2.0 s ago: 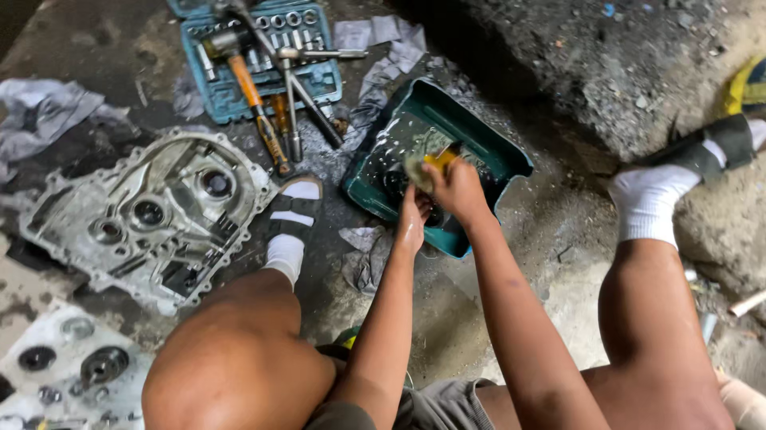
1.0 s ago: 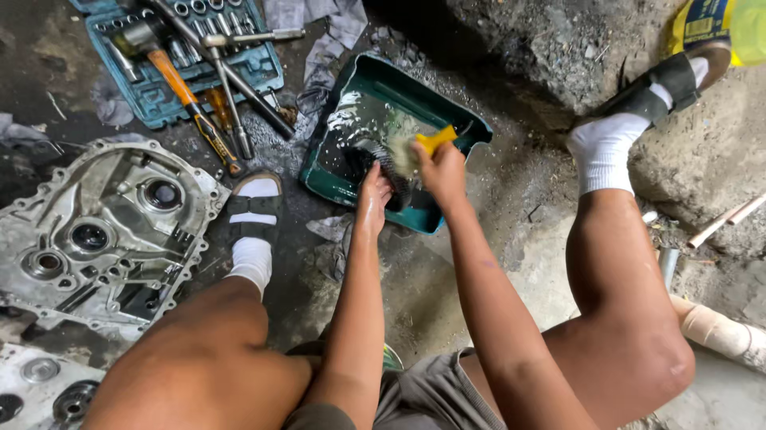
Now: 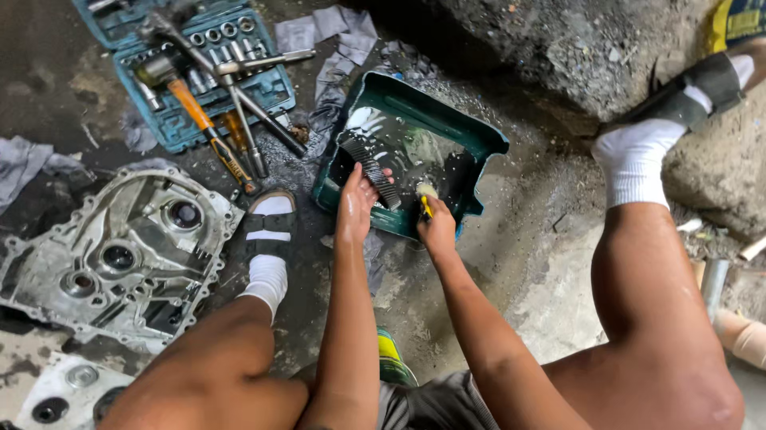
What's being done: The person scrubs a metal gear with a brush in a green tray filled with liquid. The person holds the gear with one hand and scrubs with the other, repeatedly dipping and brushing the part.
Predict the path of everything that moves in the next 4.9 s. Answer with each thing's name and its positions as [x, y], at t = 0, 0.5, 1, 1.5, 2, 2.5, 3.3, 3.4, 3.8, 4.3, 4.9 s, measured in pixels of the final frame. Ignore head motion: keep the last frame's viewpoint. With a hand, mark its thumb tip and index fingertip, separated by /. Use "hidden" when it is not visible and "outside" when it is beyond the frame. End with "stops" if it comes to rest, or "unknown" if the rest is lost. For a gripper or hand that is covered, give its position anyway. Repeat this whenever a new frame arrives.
yellow-handled brush: [425, 203] [428, 193] [427, 152] [443, 150] [442, 148] [424, 145] [432, 143] [452, 152] [462, 166] [451, 185] [425, 190]
dark metal gear: [371, 172] [373, 175] [379, 165] [382, 169] [386, 174] [390, 176] [392, 180] [391, 181] [386, 174] [385, 182] [386, 181]
left hand: [356, 161]/[383, 162] [356, 161]/[381, 163] [376, 153]/[386, 157] [389, 160]/[402, 152] [392, 163]/[396, 164] [389, 166]/[404, 160] [403, 172]/[414, 162] [400, 171]/[411, 163] [395, 170]/[401, 158] [379, 172]/[393, 171] [377, 172]/[392, 169]
right hand: [422, 211]/[423, 187] [422, 192]/[427, 180] [416, 152]/[424, 144] [436, 146]/[440, 145] [429, 150]/[437, 142] [417, 146]/[431, 138] [430, 140]/[438, 133] [441, 150]/[449, 146] [446, 165]/[454, 158] [446, 178]/[453, 166] [429, 190]/[429, 172]

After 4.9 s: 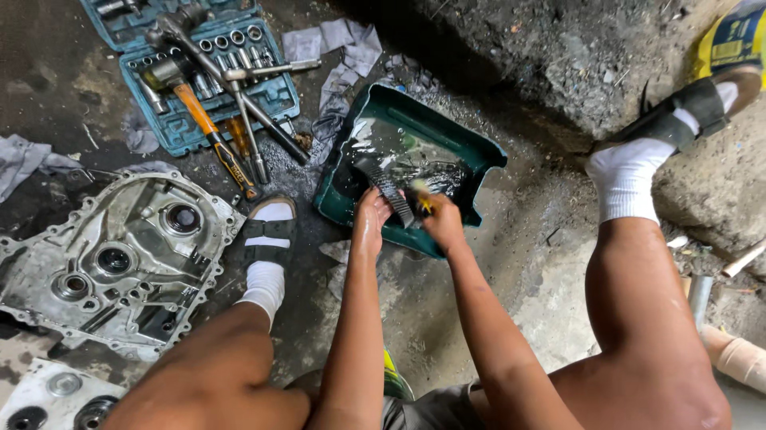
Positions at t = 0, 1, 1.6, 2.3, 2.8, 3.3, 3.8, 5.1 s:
yellow-handled brush: [424, 201] [453, 173] [446, 165] [434, 171] [439, 158] [453, 162] [423, 157] [456, 174]
left hand: [377, 181]/[391, 179] [388, 178]/[397, 172] [393, 179]/[400, 172] [395, 183]/[400, 174] [396, 182]/[403, 176] [400, 182]/[407, 177] [401, 183]/[403, 175] [383, 182]/[393, 176]
right hand: [427, 201]/[428, 183] [442, 173]/[445, 171] [442, 162]/[447, 157] [435, 166]/[441, 160] [431, 157]/[438, 153] [446, 157]/[453, 152] [414, 155]/[427, 151] [451, 165]/[456, 161]

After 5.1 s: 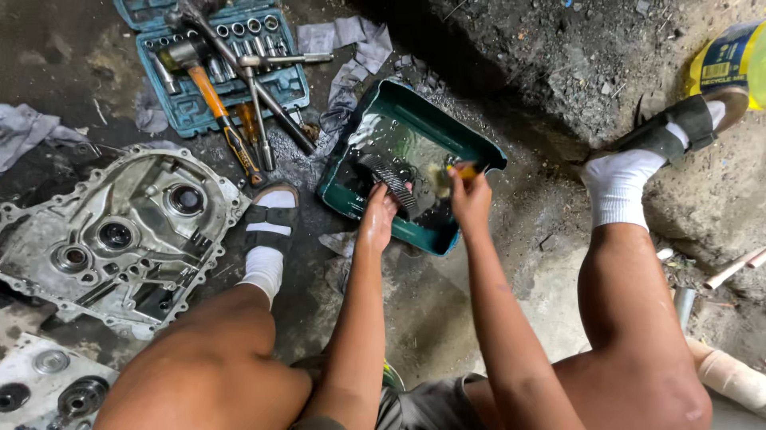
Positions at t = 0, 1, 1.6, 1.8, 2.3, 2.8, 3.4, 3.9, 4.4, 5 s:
yellow-handled brush: [456, 174] [438, 174] [452, 162] [428, 179] [448, 163] [432, 175] [426, 175] [456, 167] [416, 178] [435, 172]
left hand: [385, 179]/[395, 173] [378, 165]/[397, 169] [382, 171]/[399, 171] [382, 171]/[401, 172] [384, 173]/[404, 170] [389, 173]/[402, 171] [389, 177]/[400, 176] stops
right hand: [452, 166]/[457, 162] [427, 177]/[430, 170] [436, 165]/[441, 164] [430, 168]/[436, 165] [436, 167]/[443, 160] [436, 169]/[439, 167] [427, 175]/[432, 169] [443, 172]/[447, 165] [424, 167]/[430, 165] [437, 160]/[444, 161]

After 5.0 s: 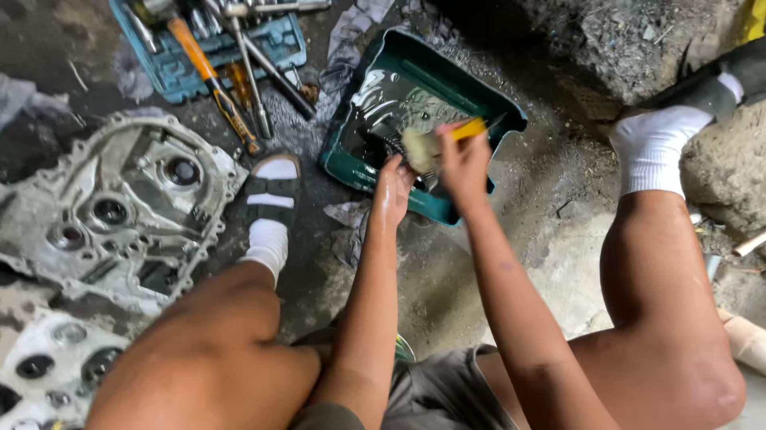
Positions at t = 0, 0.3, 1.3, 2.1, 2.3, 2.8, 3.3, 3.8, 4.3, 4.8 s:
yellow-handled brush: [446, 136] [431, 144] [451, 163] [437, 147] [461, 127] [454, 134] [441, 125] [463, 117] [448, 136] [463, 124]
left hand: [401, 145]/[407, 143] [399, 145]/[410, 144] [401, 163]/[411, 166] [393, 143]/[415, 145] [397, 143]/[416, 152] [392, 140]/[415, 151] [392, 138]/[422, 145] [401, 138]/[425, 147] [399, 138]/[428, 146] [399, 137]/[420, 148]
right hand: [448, 122]/[456, 123] [441, 127]/[450, 125] [443, 158]/[449, 143] [432, 147]/[435, 137] [448, 132]/[455, 125] [444, 135]/[457, 128] [440, 128]/[453, 122] [446, 122]/[458, 120] [451, 127]/[463, 119] [449, 129]/[460, 122]

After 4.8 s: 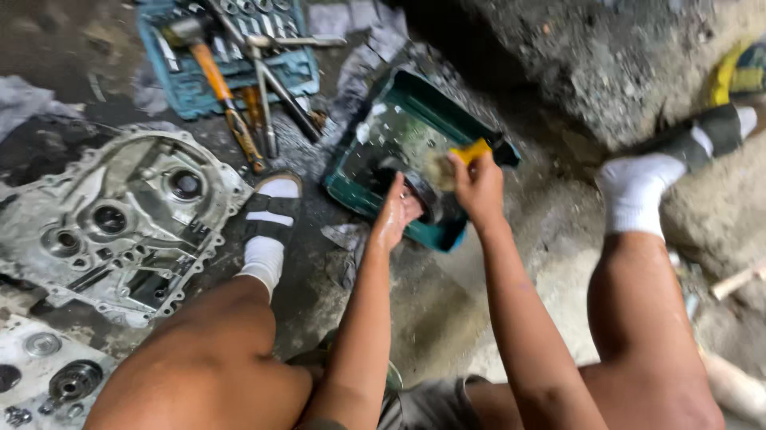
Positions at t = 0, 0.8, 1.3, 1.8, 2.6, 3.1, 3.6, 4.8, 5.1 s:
yellow-handled brush: [461, 158] [463, 178] [468, 199] [469, 157] [456, 165] [443, 172] [475, 159] [455, 181] [447, 192]
left hand: [399, 166]/[418, 177] [407, 178]/[418, 183] [388, 164]/[399, 175] [400, 162]/[408, 170] [401, 156]/[406, 179] [394, 159]/[413, 165] [400, 158]/[411, 172] [415, 181]/[416, 194] [394, 180]/[404, 186]
right hand: [447, 161]/[458, 155] [459, 168]/[464, 162] [460, 188]/[464, 182] [456, 157]/[460, 153] [450, 161]/[459, 154] [444, 168]/[449, 165] [455, 162]/[462, 161] [449, 172]/[455, 164] [442, 187]/[448, 175]

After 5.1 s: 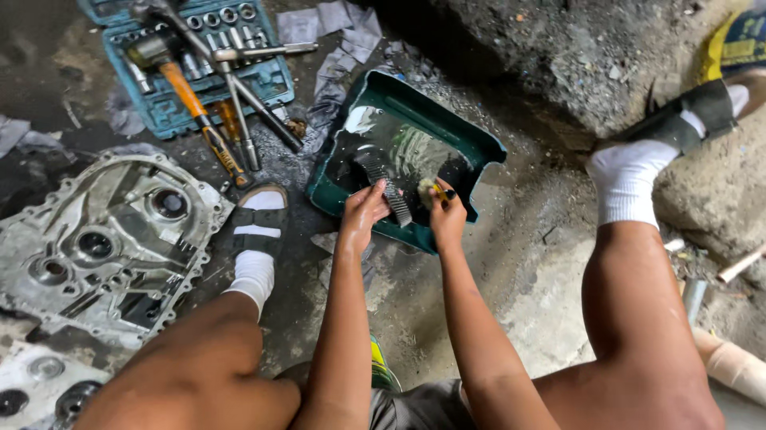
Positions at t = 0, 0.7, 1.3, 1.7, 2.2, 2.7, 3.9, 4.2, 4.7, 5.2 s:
yellow-handled brush: [437, 191] [428, 174] [431, 165] [433, 172] [451, 163] [450, 155] [437, 205] [444, 173] [438, 170] [452, 176]
left hand: [381, 182]/[393, 188] [394, 170]/[405, 171] [380, 164]/[402, 173] [381, 163]/[401, 173] [383, 162]/[402, 175] [387, 159]/[401, 172] [380, 177]/[390, 187] [385, 171]/[396, 174] [385, 165]/[397, 171] [394, 165]/[401, 176]
right hand: [431, 186]/[437, 174] [428, 170]/[434, 164] [430, 165]/[439, 167] [428, 168]/[435, 163] [439, 162]/[448, 157] [439, 157]/[447, 161] [427, 196]/[432, 191] [434, 180]/[441, 171] [434, 172]/[443, 164] [442, 177]/[452, 168]

